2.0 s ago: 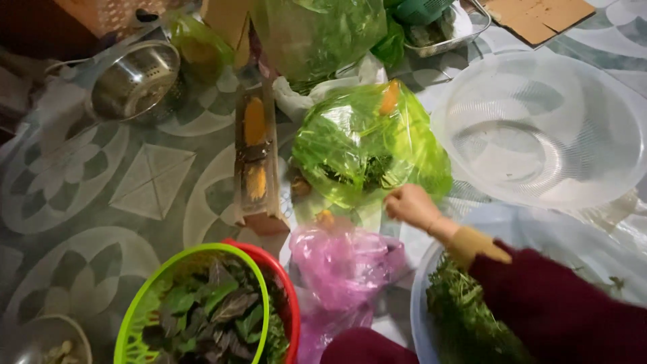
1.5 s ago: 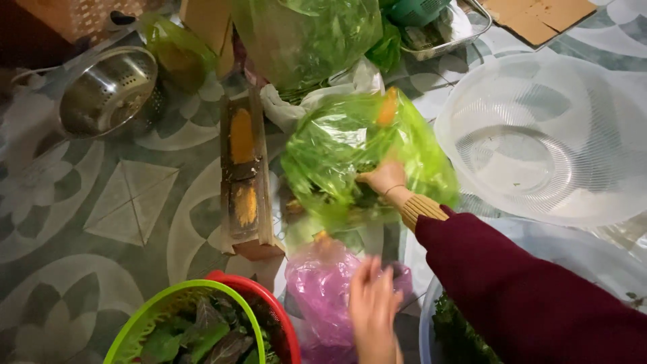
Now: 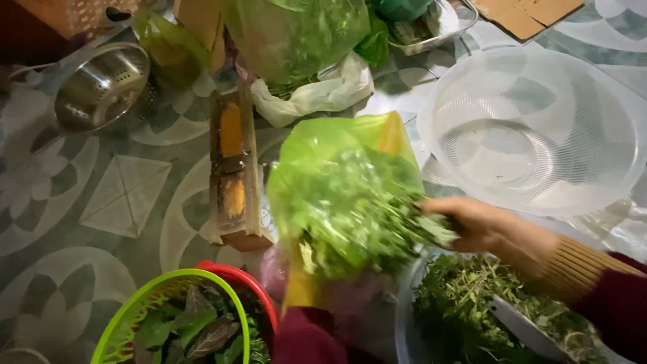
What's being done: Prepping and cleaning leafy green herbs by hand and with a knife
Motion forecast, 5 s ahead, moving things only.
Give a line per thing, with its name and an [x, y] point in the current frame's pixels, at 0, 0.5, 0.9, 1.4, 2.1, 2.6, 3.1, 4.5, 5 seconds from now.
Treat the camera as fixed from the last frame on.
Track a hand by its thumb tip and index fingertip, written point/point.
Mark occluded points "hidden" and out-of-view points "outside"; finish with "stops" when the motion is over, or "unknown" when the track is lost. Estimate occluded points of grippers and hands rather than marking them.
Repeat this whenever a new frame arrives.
green plastic bag with a carrot: [344, 187] [352, 189] [338, 168] [345, 138] [305, 153] stops
bunch of feathery green herbs: [366, 222] [398, 213] [409, 276] [513, 332] [506, 338] [513, 363] [515, 360] [467, 321] [467, 321]
pale blue plastic basin: [500, 298] [500, 298] [500, 298] [500, 298] [500, 298] [500, 298] [500, 298] [514, 355] [446, 325]
kitchen knife with wooden handle: [536, 336] [536, 336] [536, 336] outside outside outside outside outside [596, 259]
left hand: [373, 266]/[358, 236] [237, 238]/[275, 207] [284, 135]/[314, 148] [345, 36]/[327, 25] [463, 349]/[460, 344] outside outside [432, 348]/[423, 320] [378, 307]/[379, 288]
right hand: [414, 206]/[412, 213] [449, 211]/[437, 211] [463, 274]/[457, 271] outside outside outside outside outside [605, 313]/[597, 295]

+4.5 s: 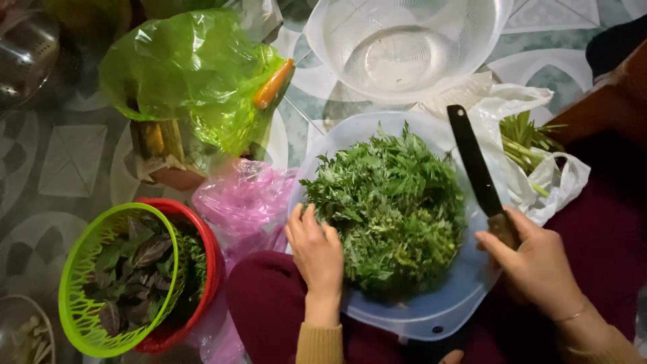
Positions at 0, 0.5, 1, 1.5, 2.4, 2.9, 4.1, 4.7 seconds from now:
bunch of feathery green herbs: [387, 210] [387, 210] [387, 210] [387, 210] [387, 210] [387, 210] [387, 210] [339, 177]
pale blue plastic basin: [396, 222] [352, 213] [342, 204] [353, 212] [347, 209] stops
kitchen knife with wooden handle: [485, 187] [455, 124] [422, 89] [446, 61] outside outside [419, 184] [479, 163]
translucent white colander: [407, 35] [407, 35] [430, 35] [430, 37] outside outside [464, 60] [464, 60]
white plastic bag of stems: [521, 147] [521, 147] [521, 147] [521, 147] [480, 119] [346, 51] [311, 47] [311, 47]
left hand: [321, 226]/[311, 206] [277, 204]/[276, 187] [414, 283]/[400, 262] [441, 305]/[415, 284] [509, 138]/[500, 134] [341, 62]/[340, 54] [337, 213]/[330, 217] [328, 220]/[303, 198]
right hand: [480, 242]/[486, 218] [450, 168]/[449, 156] [436, 122]/[436, 112] [448, 105]/[451, 91] outside outside [465, 191]/[457, 161] [467, 191]/[458, 178]

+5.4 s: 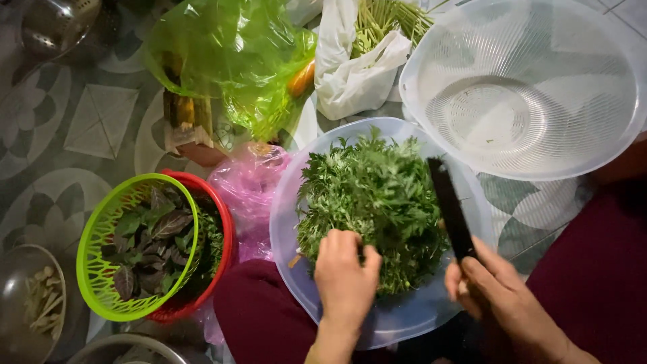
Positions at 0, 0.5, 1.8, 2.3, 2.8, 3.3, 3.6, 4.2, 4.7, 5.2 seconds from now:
kitchen knife with wooden handle: [457, 233] [430, 253] [426, 242] [411, 257] [441, 282] [392, 243] [495, 225] [417, 231] [429, 233] [434, 233]
herb sprig: hidden [343, 219] [342, 187] [344, 188] [418, 220] [441, 249] [506, 166] [532, 104] stops
herb sprig: hidden hidden hidden hidden hidden hidden hidden [377, 236] [368, 263] [391, 234]
left hand: [370, 249]/[359, 246] [317, 245]/[316, 234] [332, 237]/[330, 223] [340, 237]/[335, 225] [385, 253]/[383, 237] [385, 261]/[392, 255] [392, 254]/[392, 240] [359, 260]/[351, 248] [354, 267]/[352, 271] [367, 252]/[358, 248]
right hand: [467, 261]/[442, 248] [438, 227]/[412, 250] [438, 243]/[384, 227] [427, 262]/[380, 245] [426, 274]/[394, 230] [417, 271]/[403, 231] [481, 181]/[468, 154] [431, 242]/[393, 223] [440, 226]/[417, 223] [452, 239]/[425, 232]

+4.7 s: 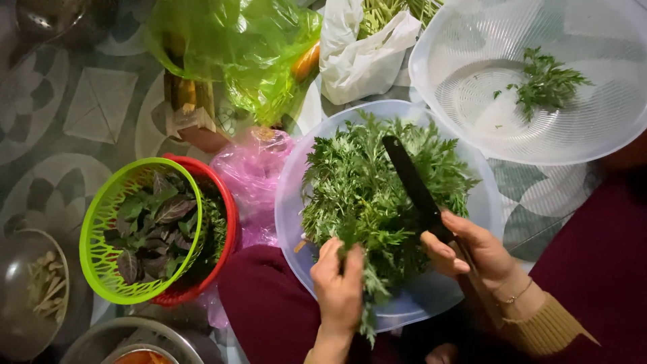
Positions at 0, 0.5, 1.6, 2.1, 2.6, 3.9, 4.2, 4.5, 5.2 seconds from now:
kitchen knife with wooden handle: [435, 222] [441, 222] [388, 290] [395, 257] [447, 241] [405, 204] [535, 105] [474, 187] [455, 234]
herb sprig: [372, 253] [396, 223] [352, 197] [344, 201] [355, 197] [462, 245] [563, 59] [528, 72] [528, 72]
left hand: [358, 257]/[356, 261] [370, 242]/[362, 238] [347, 242]/[343, 228] [337, 235]/[349, 227] [346, 234]/[346, 232] [399, 273]/[402, 267] [347, 277]/[347, 259] [328, 270]/[344, 259] [395, 295]/[389, 271]
right hand: [447, 215]/[423, 212] [459, 228]/[431, 221] [411, 305]/[374, 257] [411, 277]/[389, 240] [459, 270]/[430, 221] [488, 125]/[484, 135] [542, 73]/[508, 83] [498, 194]/[452, 182] [477, 246]/[434, 232]

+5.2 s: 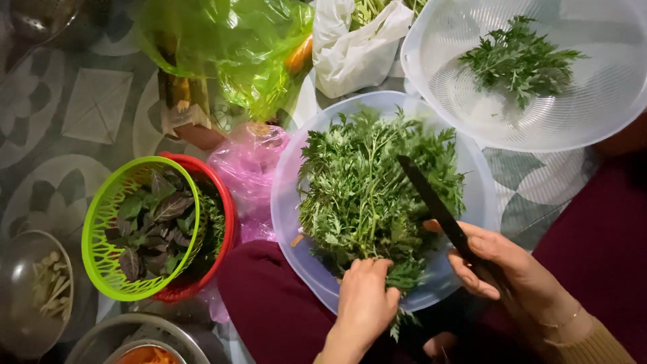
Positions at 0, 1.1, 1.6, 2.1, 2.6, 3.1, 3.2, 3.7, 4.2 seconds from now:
kitchen knife with wooden handle: [450, 227] [425, 227] [417, 225] [465, 252] [506, 153] [400, 262] [396, 261] [390, 254] hidden
herb sprig: [394, 268] [403, 151] [464, 186] [437, 166] [508, 82] hidden hidden hidden hidden
herb sprig: hidden hidden hidden hidden hidden [359, 208] [359, 203] [400, 190] [450, 211]
left hand: [392, 290]/[386, 266] [378, 204]/[369, 198] [390, 237]/[391, 229] [387, 240]/[386, 240] [367, 259]/[364, 258] [367, 248]/[369, 254] [367, 251]/[371, 252] [379, 261]/[381, 238] [406, 271]/[406, 267]
right hand: [471, 239]/[429, 227] [447, 253]/[408, 219] [432, 246]/[406, 214] [448, 180]/[448, 175] [514, 143]/[470, 141] [424, 287]/[382, 243] [419, 282]/[382, 237] [414, 280]/[383, 234] [454, 225]/[440, 226]

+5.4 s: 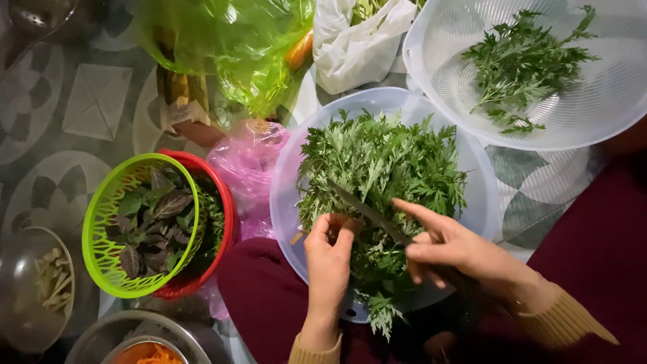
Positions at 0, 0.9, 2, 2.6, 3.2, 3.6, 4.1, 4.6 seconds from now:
kitchen knife with wooden handle: [399, 238] [398, 245] [526, 104] [429, 247] [423, 188] [561, 95] [436, 204] [399, 239]
herb sprig: [364, 217] [415, 181] [555, 57] hidden hidden hidden hidden hidden
herb sprig: hidden hidden hidden [389, 186] [462, 177] hidden hidden hidden
herb sprig: hidden hidden hidden hidden hidden [370, 190] [375, 192] [394, 179]
left hand: [350, 227]/[352, 224] [380, 249]/[378, 231] [348, 226]/[342, 221] [373, 235]/[378, 222] [327, 234]/[328, 221] [367, 225]/[365, 223] [364, 224]/[365, 224] [377, 241]/[384, 222]
right hand: [410, 252]/[390, 204] [413, 265]/[384, 232] [547, 88]/[511, 85] [420, 237]/[387, 209] [448, 198]/[423, 182] [570, 71]/[512, 85] [458, 220]/[411, 209] [428, 264]/[414, 245]

